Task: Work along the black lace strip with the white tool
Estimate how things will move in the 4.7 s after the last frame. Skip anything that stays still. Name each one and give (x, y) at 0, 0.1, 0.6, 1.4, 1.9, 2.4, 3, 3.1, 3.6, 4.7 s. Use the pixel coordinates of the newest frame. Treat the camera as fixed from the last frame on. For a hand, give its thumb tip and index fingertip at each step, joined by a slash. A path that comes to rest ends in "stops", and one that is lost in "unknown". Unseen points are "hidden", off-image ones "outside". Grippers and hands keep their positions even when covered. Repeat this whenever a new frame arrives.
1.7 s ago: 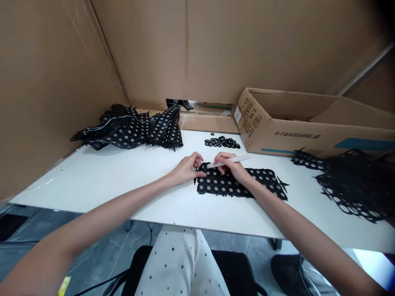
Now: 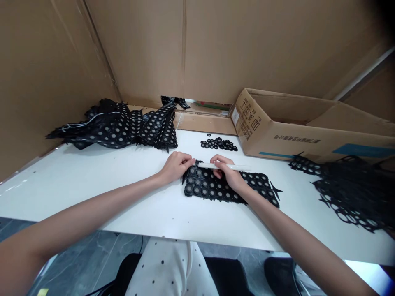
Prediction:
white flat stick tool: (223, 167) (231, 164) (229, 164) (226, 163) (225, 161) (227, 164) (232, 160) (235, 159) (230, 164) (229, 164)
black perforated lace strip: (228, 186) (229, 184) (228, 184) (229, 184) (225, 182) (224, 181) stops
right hand: (216, 162)/(216, 168) (222, 160)/(218, 163) (219, 157)/(216, 165) (214, 157)/(214, 170) (219, 159)/(217, 158) (218, 168)/(220, 164) (228, 163)/(229, 162) (228, 162)/(229, 161) (221, 168)/(220, 167) (219, 164)/(216, 165)

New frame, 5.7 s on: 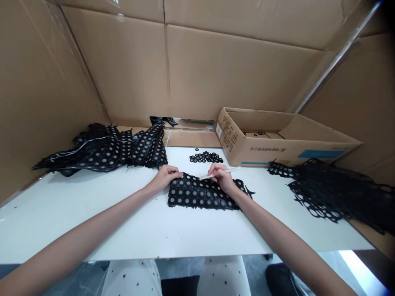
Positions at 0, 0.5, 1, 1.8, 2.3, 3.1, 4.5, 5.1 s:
white flat stick tool: (218, 173) (212, 180) (220, 173) (216, 176) (213, 173) (212, 171) (220, 176) (217, 176)
black perforated lace strip: (207, 192) (204, 193) (204, 190) (201, 191) (200, 192) (191, 192) stops
left hand: (184, 174)/(180, 181) (183, 173)/(179, 179) (181, 171)/(177, 177) (179, 168)/(176, 174) (183, 180)/(183, 178) (192, 181)/(188, 180) (192, 179)/(183, 172) (193, 182)/(193, 176)
right hand: (214, 174)/(212, 176) (205, 181)/(199, 181) (217, 172)/(215, 173) (209, 178)/(205, 181) (202, 174)/(202, 176) (204, 170)/(203, 175) (210, 174)/(209, 176) (207, 176)/(206, 178)

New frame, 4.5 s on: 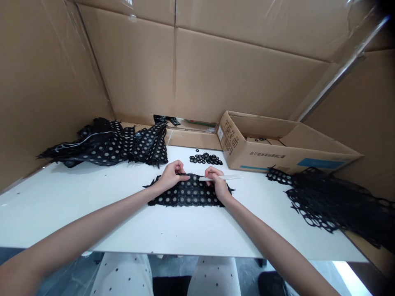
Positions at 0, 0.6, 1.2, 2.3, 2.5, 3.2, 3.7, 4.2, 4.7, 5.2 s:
black perforated lace strip: (189, 192) (188, 193) (188, 193) (187, 193) (187, 193) (178, 195) (175, 193) (175, 194) (173, 193) (168, 194)
left hand: (191, 178)/(182, 171) (191, 182)/(191, 176) (192, 178)/(189, 176) (193, 178)/(187, 173) (191, 179)/(189, 175) (191, 184)/(195, 168) (196, 184)/(196, 178) (195, 179)/(196, 175) (195, 178)/(192, 173) (187, 177)/(190, 178)

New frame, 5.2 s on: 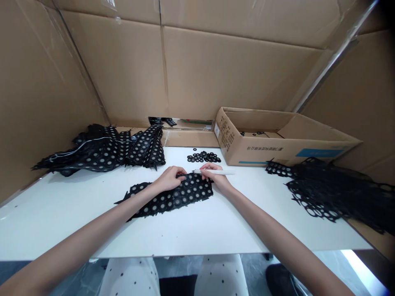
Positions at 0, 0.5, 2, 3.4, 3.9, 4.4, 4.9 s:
white flat stick tool: (214, 172) (214, 164) (210, 168) (215, 169) (213, 172) (212, 170) (211, 173)
left hand: (185, 177)/(188, 178) (193, 178)/(192, 176) stops

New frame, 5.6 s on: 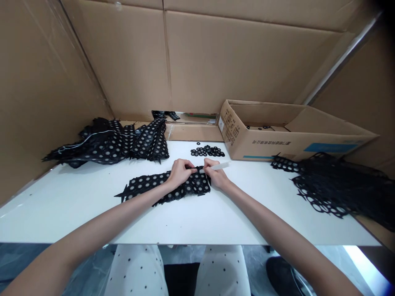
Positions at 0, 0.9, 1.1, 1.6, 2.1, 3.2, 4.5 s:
white flat stick tool: (214, 168) (219, 169) (227, 163) (224, 165) (222, 160) (216, 158) (292, 139)
black perforated lace strip: (167, 186) (167, 186) (167, 185) (166, 185) (167, 185) (167, 185) (212, 173)
left hand: (196, 169)/(196, 170) (199, 169)/(196, 170) (199, 169)/(201, 168) (204, 167)/(203, 167) (203, 167)/(203, 167) (205, 167)/(204, 168) (188, 174)/(187, 157)
right hand: (207, 168)/(209, 171) (210, 169)/(211, 171) (216, 166)/(216, 168) (213, 166)/(213, 168) (211, 163)/(212, 167) (208, 163)/(210, 168) (272, 139)/(269, 140)

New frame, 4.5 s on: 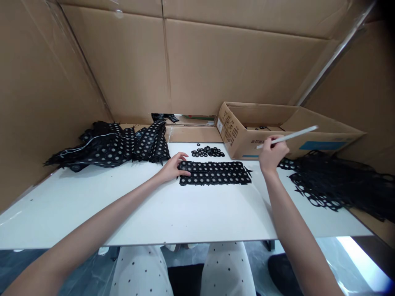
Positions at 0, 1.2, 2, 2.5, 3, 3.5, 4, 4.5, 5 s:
white flat stick tool: (288, 137) (212, 164) (206, 167) (204, 169) (214, 165) (213, 165) (212, 166) (208, 168) (218, 163)
left hand: (190, 174)/(188, 158) (189, 166)/(188, 165) (186, 166)/(188, 162) (185, 166)/(188, 164) (190, 165)/(189, 165) (190, 167)/(191, 169) (188, 166)/(188, 164) stops
right hand: (270, 138)/(266, 139) (212, 161)/(212, 163) (208, 164)/(207, 168) (204, 168)/(204, 171) (215, 163)/(214, 165) (215, 162)/(213, 164) (213, 162)/(211, 165) (209, 165)/(205, 168) (220, 161)/(217, 162)

